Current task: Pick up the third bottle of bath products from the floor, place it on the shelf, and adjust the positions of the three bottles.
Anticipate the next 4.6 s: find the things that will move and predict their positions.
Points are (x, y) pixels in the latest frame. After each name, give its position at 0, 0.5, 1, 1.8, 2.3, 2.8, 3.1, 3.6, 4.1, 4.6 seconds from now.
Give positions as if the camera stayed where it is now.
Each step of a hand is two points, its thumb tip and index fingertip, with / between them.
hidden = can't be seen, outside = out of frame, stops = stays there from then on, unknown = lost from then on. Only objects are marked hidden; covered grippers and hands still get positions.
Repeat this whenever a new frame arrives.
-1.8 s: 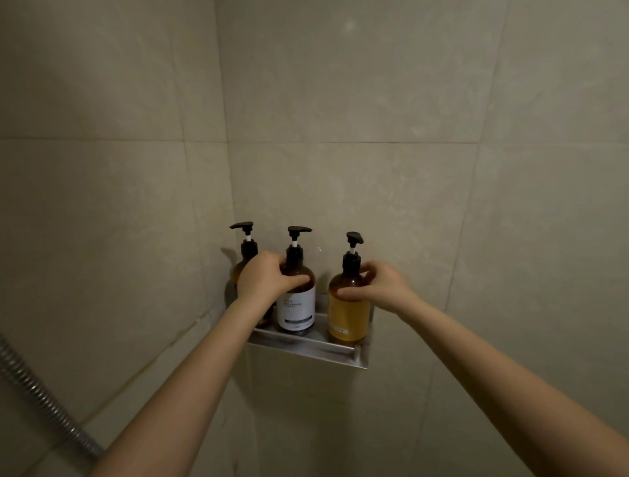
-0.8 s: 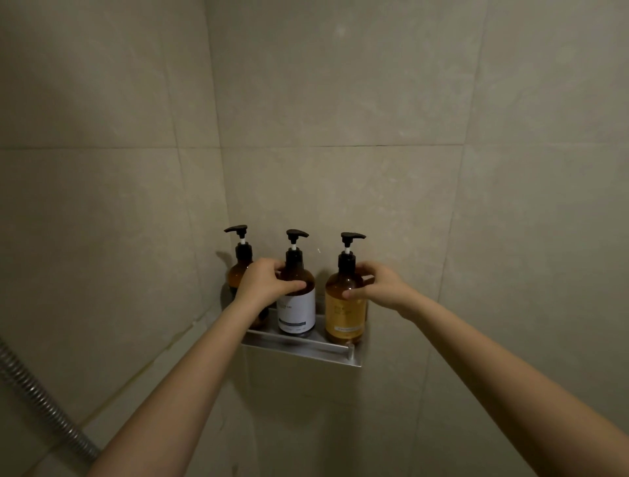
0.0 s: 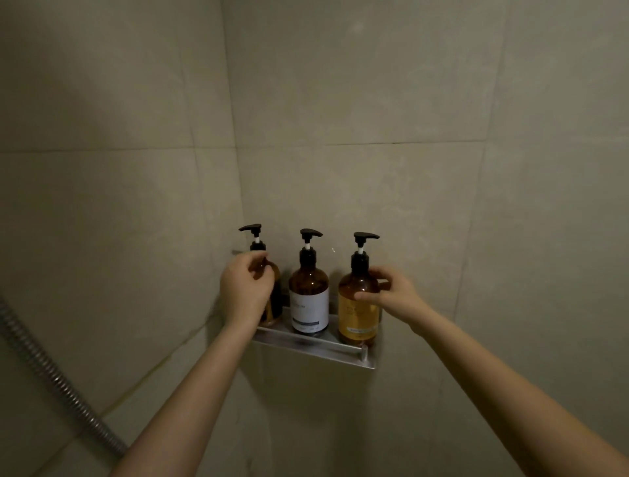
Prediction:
left hand: (267, 265)/(264, 251) (265, 274)/(247, 251) (264, 273)/(251, 252) (270, 278)/(252, 254) (272, 279)/(257, 257) (267, 279)/(256, 259) (269, 274)/(256, 261) (276, 273)/(256, 257) (269, 276)/(258, 262) (267, 277)/(253, 263)

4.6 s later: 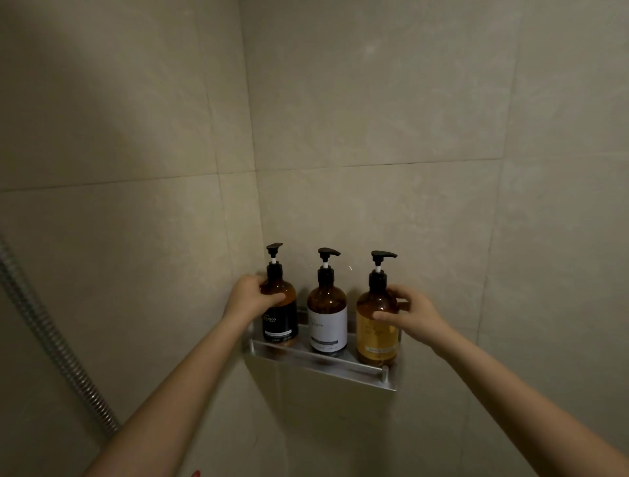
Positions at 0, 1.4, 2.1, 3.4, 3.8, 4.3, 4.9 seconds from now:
left hand: (285, 295)/(271, 282) (389, 299)/(368, 271) (377, 303)/(367, 283) (326, 303)/(313, 279) (325, 304)/(312, 281) (322, 301)/(316, 278) (286, 300)/(269, 283)
right hand: (370, 313)/(380, 287) (377, 242)/(367, 238) (366, 248)/(383, 253) (319, 249)/(320, 247) (310, 248)/(328, 251) (313, 245)/(333, 247) (260, 242)/(284, 243)

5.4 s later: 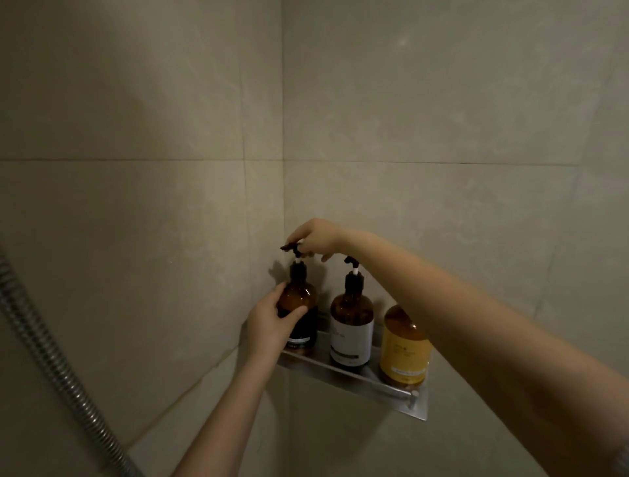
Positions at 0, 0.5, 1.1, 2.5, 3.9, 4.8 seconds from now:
amber pump bottle with black label: (298, 310) (299, 311) (301, 309) (313, 313) stops
left hand: (305, 307)/(286, 280) (305, 307)/(285, 279) (295, 326)/(286, 280) (308, 298)/(300, 278) (322, 298)/(299, 279) (327, 308)/(314, 287)
right hand: (299, 247)/(285, 243) (294, 240)/(301, 242) (326, 186)/(325, 191) (393, 358)/(410, 326) (320, 232)/(319, 229) (348, 190)/(348, 200)

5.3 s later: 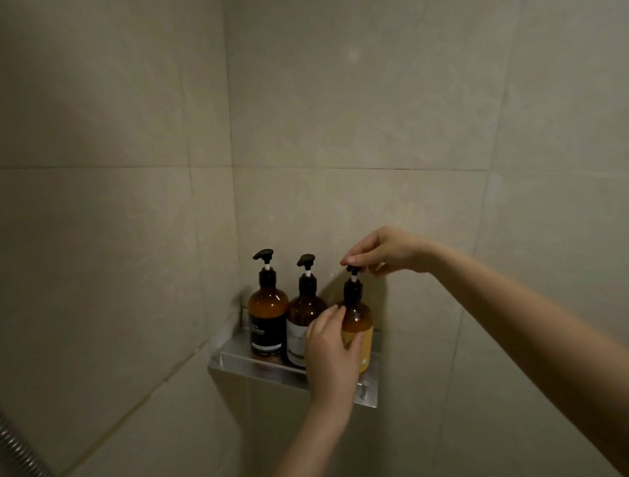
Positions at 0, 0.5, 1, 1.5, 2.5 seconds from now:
left hand: (363, 330)/(343, 300) (285, 316)/(287, 296) (263, 291)/(254, 278) (265, 298)/(256, 285) (267, 299)/(259, 285)
right hand: (346, 262)/(344, 262) (371, 236)/(360, 248) (353, 337)/(364, 305) (350, 339)/(356, 300) (349, 340)/(360, 300)

